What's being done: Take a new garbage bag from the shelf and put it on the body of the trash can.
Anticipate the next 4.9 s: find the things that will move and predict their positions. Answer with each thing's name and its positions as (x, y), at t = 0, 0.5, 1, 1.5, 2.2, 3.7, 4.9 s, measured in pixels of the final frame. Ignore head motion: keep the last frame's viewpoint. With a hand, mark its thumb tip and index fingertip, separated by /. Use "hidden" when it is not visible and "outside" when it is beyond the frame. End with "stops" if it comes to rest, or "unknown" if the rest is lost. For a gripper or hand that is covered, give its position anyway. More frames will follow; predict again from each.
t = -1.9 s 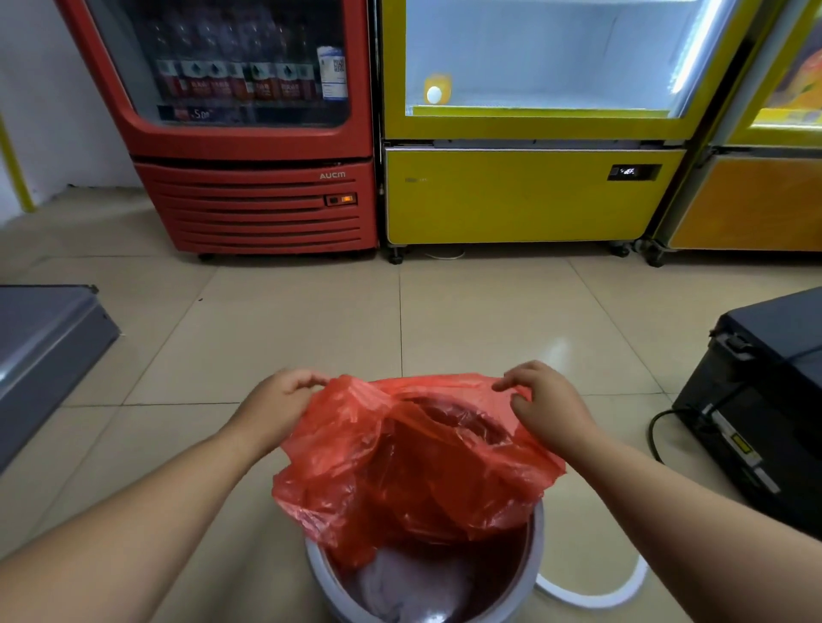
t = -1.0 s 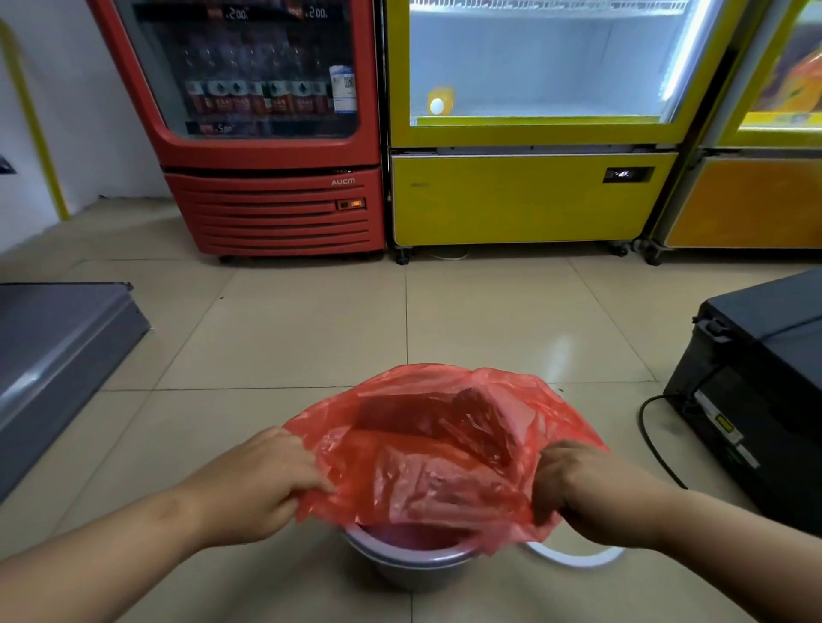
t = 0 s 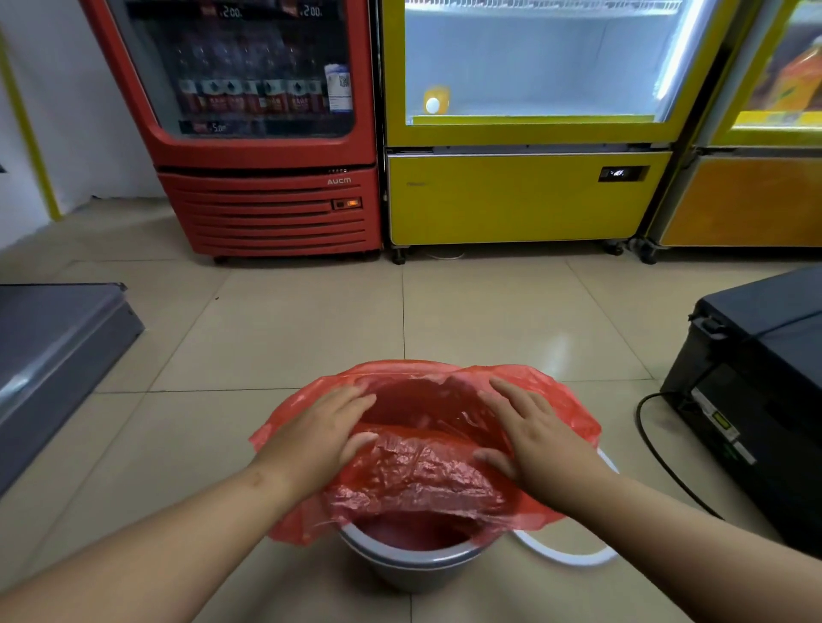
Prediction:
red plastic garbage bag: (424, 450) (410, 428) (413, 425) (413, 441) (418, 444) (413, 476) (413, 472)
left hand: (378, 429)/(378, 384) (373, 434)/(373, 372) (386, 427)/(377, 357) (375, 435)/(356, 374) (359, 503)/(379, 468) (387, 556)/(399, 495) (341, 429)/(324, 405)
right hand: (470, 451)/(475, 386) (450, 407)/(447, 379) (448, 417)/(461, 360) (482, 412)/(478, 407) (478, 508)/(462, 482) (462, 552)/(453, 517) (486, 411)/(473, 399)

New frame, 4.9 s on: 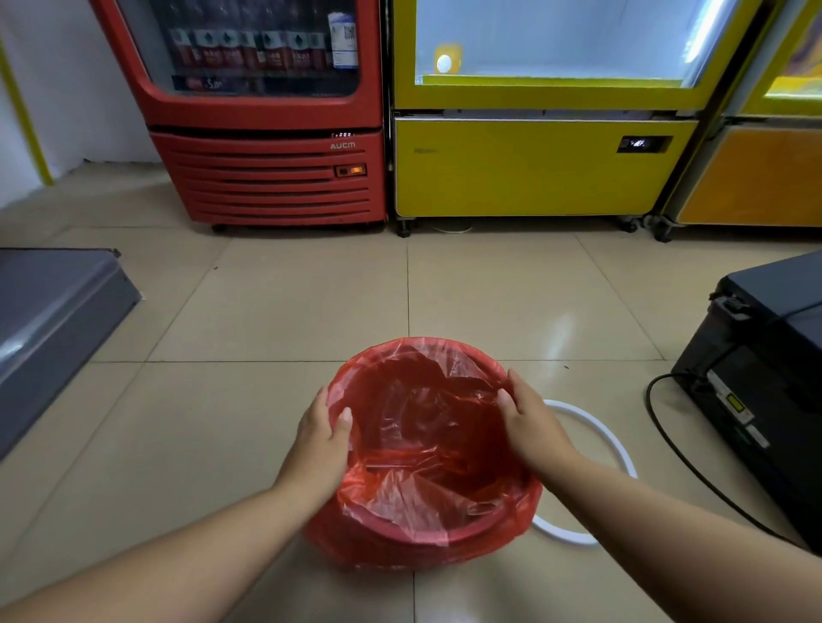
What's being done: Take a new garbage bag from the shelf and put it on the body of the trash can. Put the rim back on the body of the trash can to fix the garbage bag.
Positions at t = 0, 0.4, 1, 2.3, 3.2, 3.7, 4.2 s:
left hand: (346, 404)/(327, 379) (342, 413)/(318, 386) (373, 463)/(311, 403) (374, 468)/(344, 398) (388, 413)/(368, 363) (511, 368)/(483, 326) (517, 364)/(493, 326)
right hand: (499, 388)/(484, 375) (517, 388)/(502, 384) (528, 408)/(504, 409) (498, 428)/(523, 387) (515, 391)/(533, 362) (605, 418)/(612, 385) (626, 485)/(623, 463)

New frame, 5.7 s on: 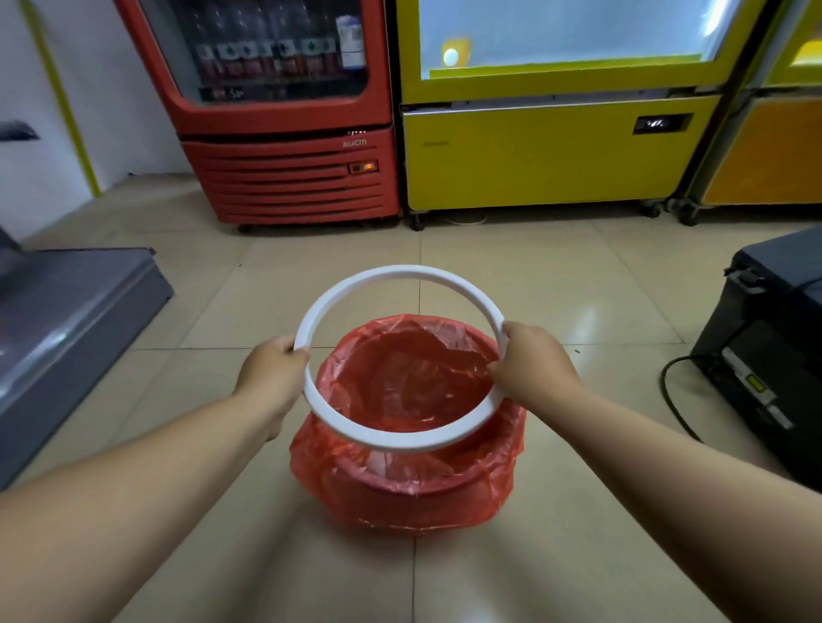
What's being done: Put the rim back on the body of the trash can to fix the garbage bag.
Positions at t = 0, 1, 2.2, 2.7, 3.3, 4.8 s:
red plastic garbage bag: (408, 417) (408, 417) (408, 417) (415, 425) (421, 434) (426, 387)
white plastic rim ring: (402, 356) (415, 403) (416, 405) (418, 411) (425, 419) (432, 369)
gray round trash can: (411, 439) (411, 439) (411, 439) (418, 441) (423, 446) (430, 404)
left hand: (299, 349)/(314, 359) (322, 395)/(325, 400) (329, 368)/(324, 380) (356, 338)/(351, 355) (380, 312)/(371, 330) (353, 351)/(341, 355)
right hand: (498, 362)/(496, 340) (503, 398)/(526, 380) (502, 360)/(529, 366) (475, 339)/(491, 357) (441, 312)/(463, 325) (495, 342)/(519, 337)

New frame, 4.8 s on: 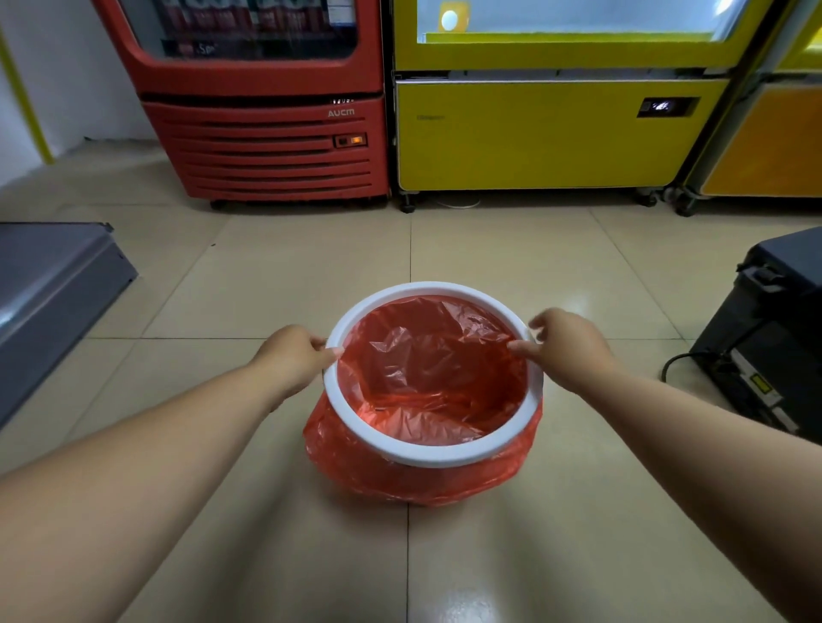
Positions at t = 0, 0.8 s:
left hand: (343, 351)/(329, 354) (395, 449)/(400, 438)
right hand: (505, 343)/(530, 337) (461, 456)/(462, 441)

